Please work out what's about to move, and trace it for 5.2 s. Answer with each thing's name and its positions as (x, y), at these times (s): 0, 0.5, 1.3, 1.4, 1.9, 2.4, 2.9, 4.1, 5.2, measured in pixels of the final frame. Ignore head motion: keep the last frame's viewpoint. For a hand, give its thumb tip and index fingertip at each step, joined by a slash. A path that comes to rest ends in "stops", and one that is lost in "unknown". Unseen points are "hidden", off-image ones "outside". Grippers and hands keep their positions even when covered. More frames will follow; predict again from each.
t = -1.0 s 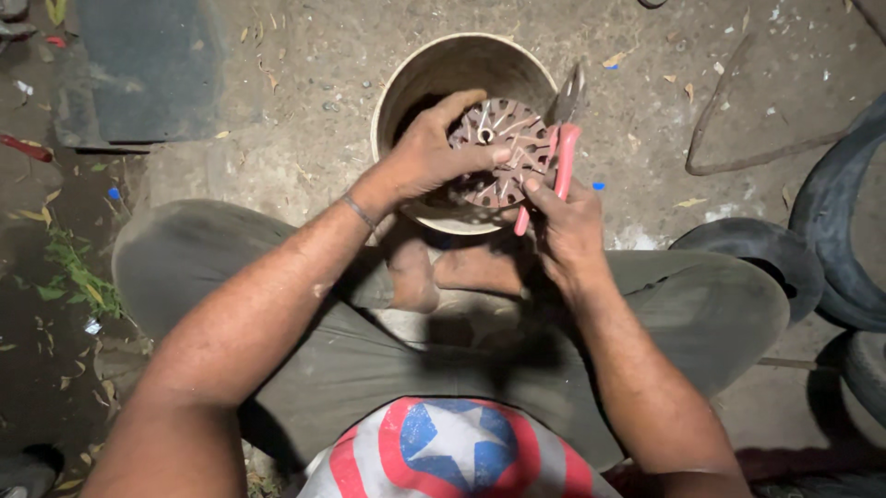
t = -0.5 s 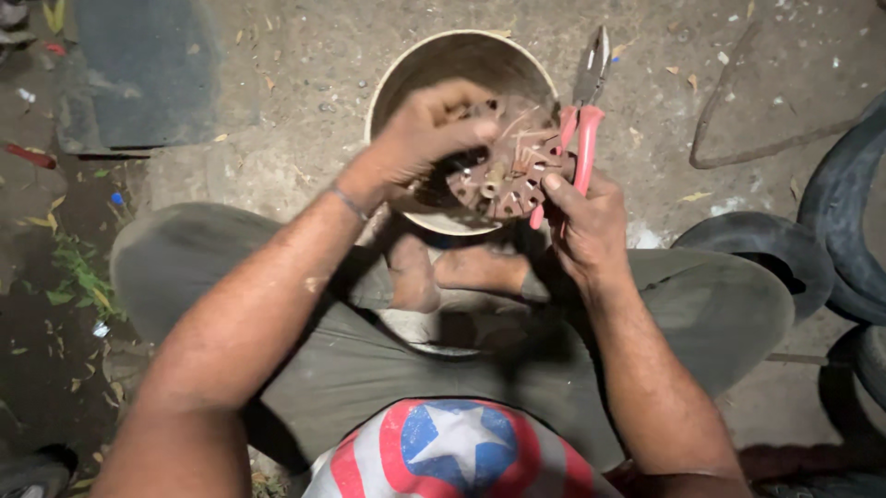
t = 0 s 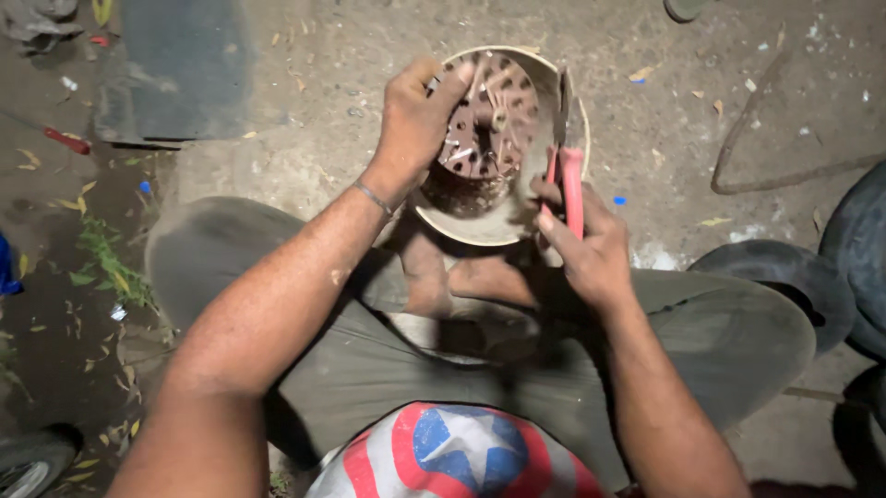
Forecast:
round slotted metal motor stator: (485, 116) (469, 94) (461, 103) (459, 100) (472, 98) (459, 106) (453, 102) (457, 109) (471, 105)
pliers with pink handles: (563, 152) (517, 174) (512, 184) (506, 182) (508, 190) (511, 168) (509, 176) (510, 167) (496, 181)
left hand: (471, 70)/(460, 90) (465, 62)/(434, 79) (459, 68)/(429, 86) (457, 68)/(427, 84) (477, 84)/(442, 91) (444, 61)/(424, 90) (433, 61)/(418, 91) (440, 55)/(421, 93) (433, 56)/(434, 81)
right hand: (545, 218)/(541, 188) (514, 244)/(504, 210) (511, 243)/(503, 215) (510, 249)/(497, 216) (508, 253)/(494, 262) (515, 225)/(514, 197) (507, 238)/(498, 214) (526, 222)/(522, 201) (493, 247)/(478, 222)

